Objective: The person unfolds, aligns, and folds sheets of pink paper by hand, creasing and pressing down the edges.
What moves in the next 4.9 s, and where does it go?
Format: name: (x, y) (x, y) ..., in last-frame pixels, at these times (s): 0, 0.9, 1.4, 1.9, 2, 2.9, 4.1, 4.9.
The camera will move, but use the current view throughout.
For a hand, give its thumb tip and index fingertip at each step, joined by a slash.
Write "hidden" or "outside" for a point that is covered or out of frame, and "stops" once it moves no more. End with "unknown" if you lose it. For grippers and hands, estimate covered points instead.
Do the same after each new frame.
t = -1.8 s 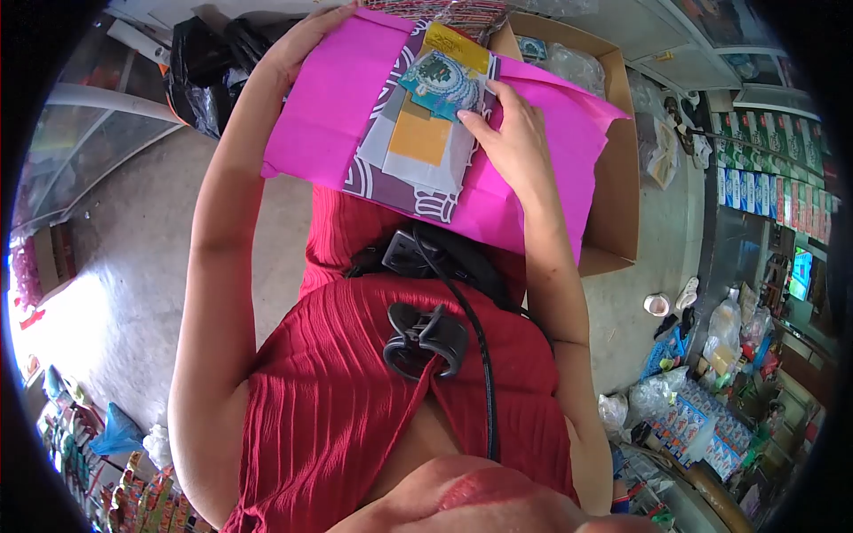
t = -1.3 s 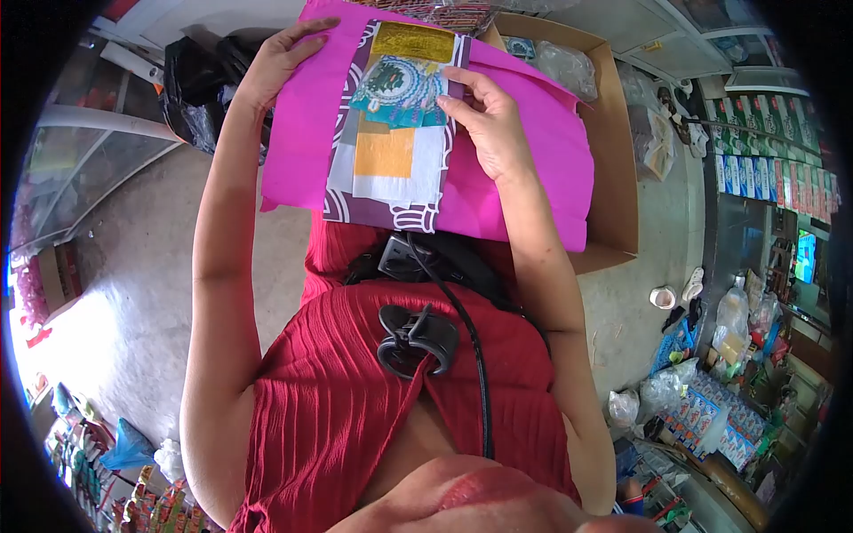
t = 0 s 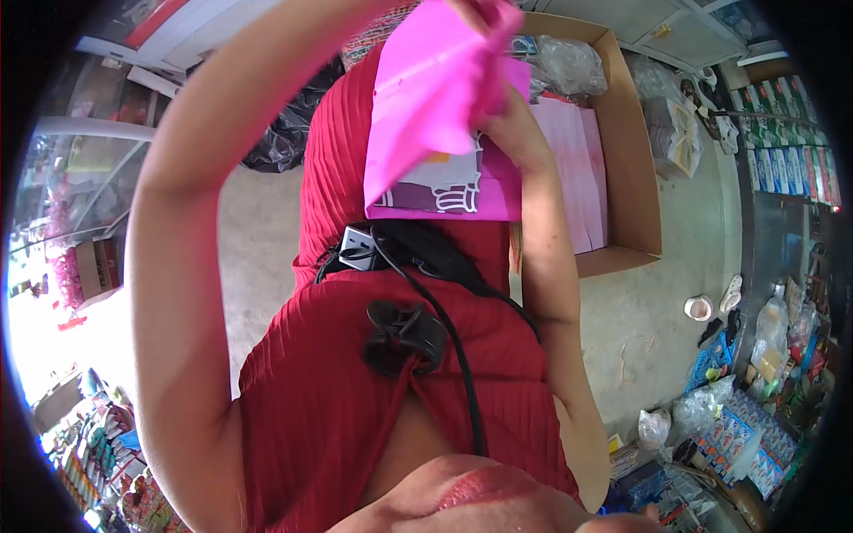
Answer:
bright pink paper sheets: hidden (451, 148) (454, 146) (455, 143) (456, 141) (499, 82) (405, 130) (429, 130)
purple patterned paper packet with gold and teal decorations: hidden (562, 195) (563, 202) (556, 210) (554, 212) (543, 200) stops

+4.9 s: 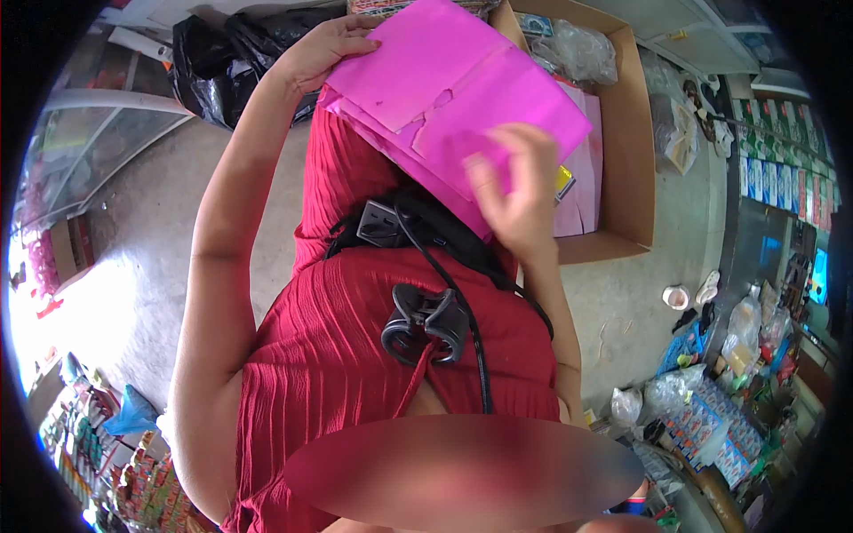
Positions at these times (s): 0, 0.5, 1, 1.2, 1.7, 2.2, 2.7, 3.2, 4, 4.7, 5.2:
bright pink paper sheets: (456, 107) (464, 117) (471, 114) (472, 115) (476, 121) (496, 129) (502, 133) (497, 128) (497, 129) (505, 110) (503, 111)
left hand: (380, 41)/(391, 27) (388, 37)/(398, 22) (374, 36)/(387, 23) (375, 38)/(385, 24) (387, 39)/(394, 22) (421, 60)/(417, 39) (415, 67)/(432, 38) (365, 87)/(421, 66) (399, 98)/(419, 80) (403, 58)/(398, 54) (421, 55)/(414, 51)
right hand: (481, 161)/(503, 141) (592, 137)/(584, 124) (606, 124)/(600, 107) (602, 127)/(598, 108) (603, 122)/(601, 115) (607, 134)/(614, 124) (566, 195)/(565, 173) (563, 189)/(567, 166) (562, 198)/(564, 177) (583, 175)/(572, 184) (578, 166)/(577, 172)

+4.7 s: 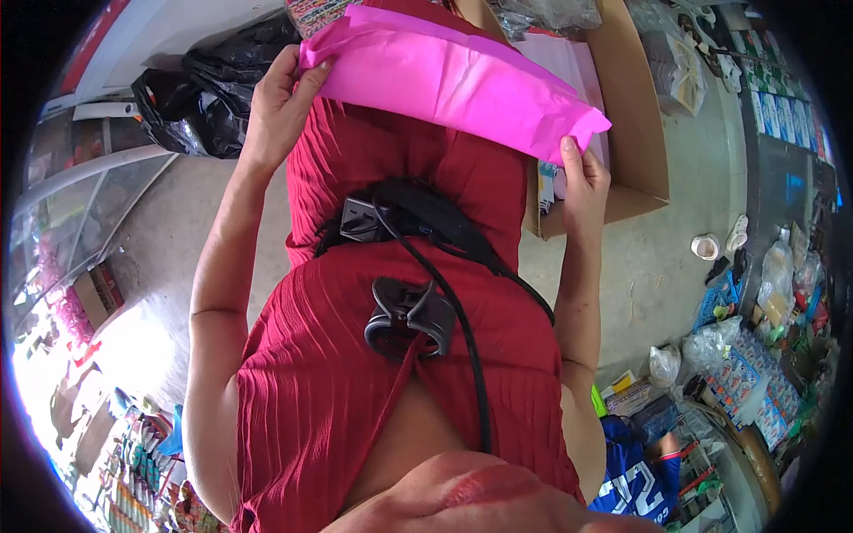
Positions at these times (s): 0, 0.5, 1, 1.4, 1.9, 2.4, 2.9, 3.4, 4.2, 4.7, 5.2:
bright pink paper sheets: (453, 85) (455, 86) (519, 71) (511, 63) (490, 64) (464, 44) (442, 64) (495, 80) (453, 89) (426, 83) (404, 119)
purple patterned paper packet with gold and teal decorations: (546, 184) (546, 184) (546, 184) (546, 184) (540, 186) (582, 147) (554, 102) (555, 81) stops
left hand: (326, 64)/(325, 59) (345, 53)/(342, 50) (399, 13)/(404, 4) (426, 16)/(422, 5) (378, 18)/(373, 7) (338, 7)/outside (323, 25)/(318, 17) (358, 16)/(353, 4) (367, 18)/(365, 10) (307, 38)/(311, 14) (290, 119)/(284, 76)
right hand: (564, 138)/(554, 149) (560, 128)/(560, 134) (617, 116)/(621, 116) (599, 120)/(603, 113) (552, 135)/(559, 121) (612, 146)/(611, 141) (561, 133)/(560, 132) (602, 143)/(600, 101) (552, 138)/(559, 118) (577, 125)/(565, 102) (558, 146)/(543, 112)

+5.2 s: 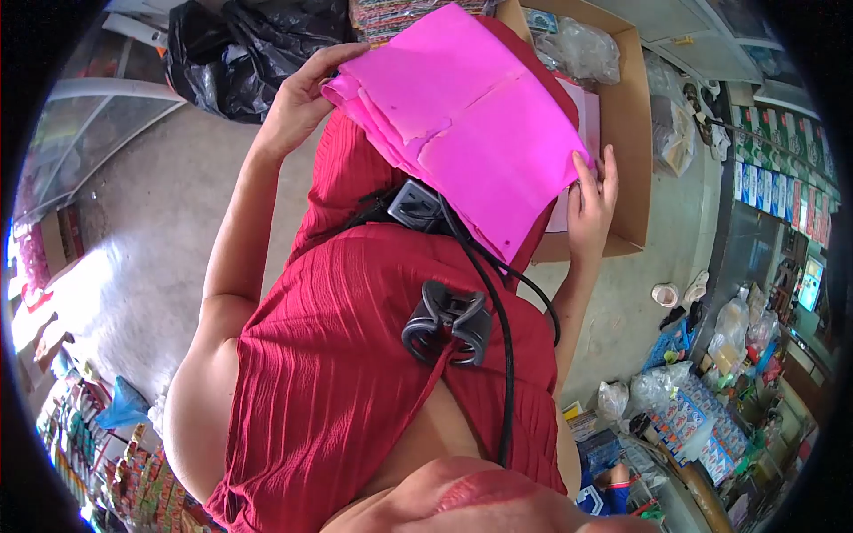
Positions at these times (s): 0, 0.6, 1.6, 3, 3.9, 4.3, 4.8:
bright pink paper sheets: (462, 127) (467, 143) (472, 143) (474, 102) (407, 80) (419, 78) (428, 75)
left hand: (354, 92)/(365, 48) (352, 109)/(360, 65) (355, 108)/(370, 62) (375, 74)/(389, 56) (311, 97)/(320, 67) (319, 91)/(329, 65) (333, 77)/(345, 55)
right hand: (577, 183)/(575, 153) (545, 221)/(544, 196) (540, 235)/(542, 216) (526, 184)/(540, 155) (501, 150)/(498, 120) (502, 151)/(505, 121) (510, 153)/(514, 123)

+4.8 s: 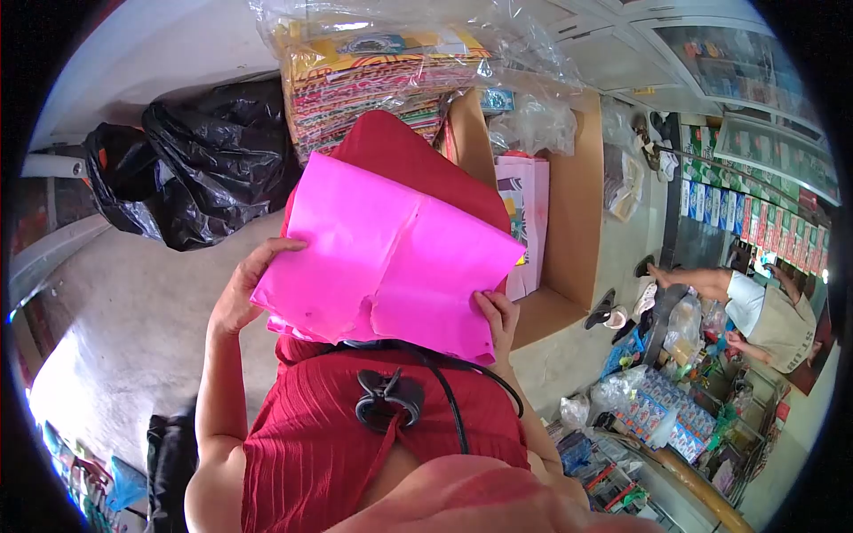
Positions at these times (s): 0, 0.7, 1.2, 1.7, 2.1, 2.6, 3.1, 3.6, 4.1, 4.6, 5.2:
bright pink paper sheets: (392, 260) (392, 251) (377, 198) (384, 247) (390, 232) (376, 232) (388, 211) (389, 218) (392, 214) (401, 211) (402, 213)
left hand: (298, 288)/(301, 248) (281, 283)/(270, 225) (272, 306)/(258, 256) (292, 300)/(289, 264) (282, 324)/(290, 290) (305, 340)/(306, 319) (294, 333)/(301, 322) (285, 318)/(285, 298) (288, 296)/(284, 283) (290, 296)/(284, 285) (293, 301)/(286, 289)
right hand: (471, 317)/(475, 293) (516, 280)/(512, 262) (533, 114)/(521, 109) (496, 272)/(493, 245) (495, 295)/(484, 281) (489, 304)/(471, 283) (501, 286)/(487, 275) (520, 276)/(509, 270) (511, 262)/(502, 272) (506, 263)/(503, 280) (509, 261)/(507, 265)

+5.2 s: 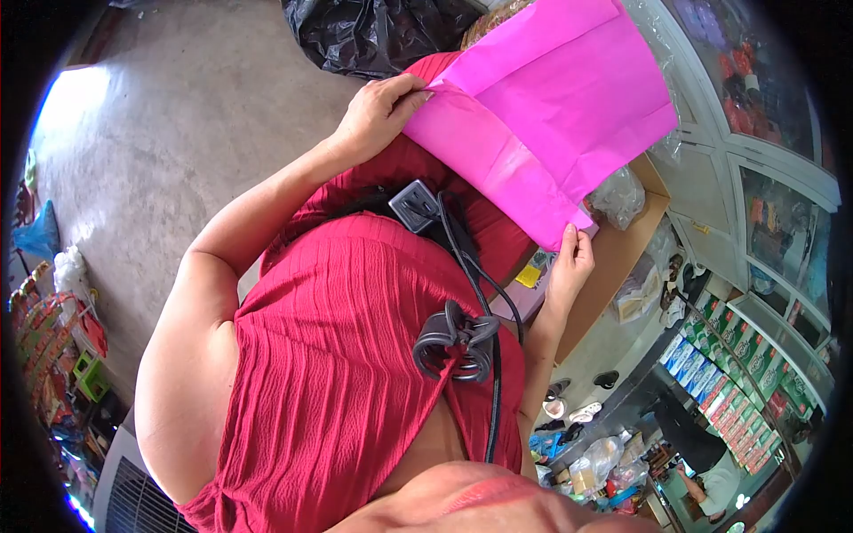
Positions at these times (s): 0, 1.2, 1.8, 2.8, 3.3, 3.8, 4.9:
bright pink paper sheets: (546, 116) (543, 121) (535, 121) (541, 123) (547, 124) (553, 123) (543, 137)
left hand: (425, 98)/(424, 89) (432, 87)/(431, 76) (424, 92)/(419, 82) (424, 98)/(434, 78) (446, 142)/(471, 107) (447, 151)/(470, 96) (552, 23)/(554, 24)
right hand: (571, 226)/(563, 233) (572, 221)/(567, 232) (559, 220)/(561, 227) (554, 221)/(558, 229) (532, 213)/(551, 212) (520, 211)/(565, 204) (639, 166)/(634, 153)

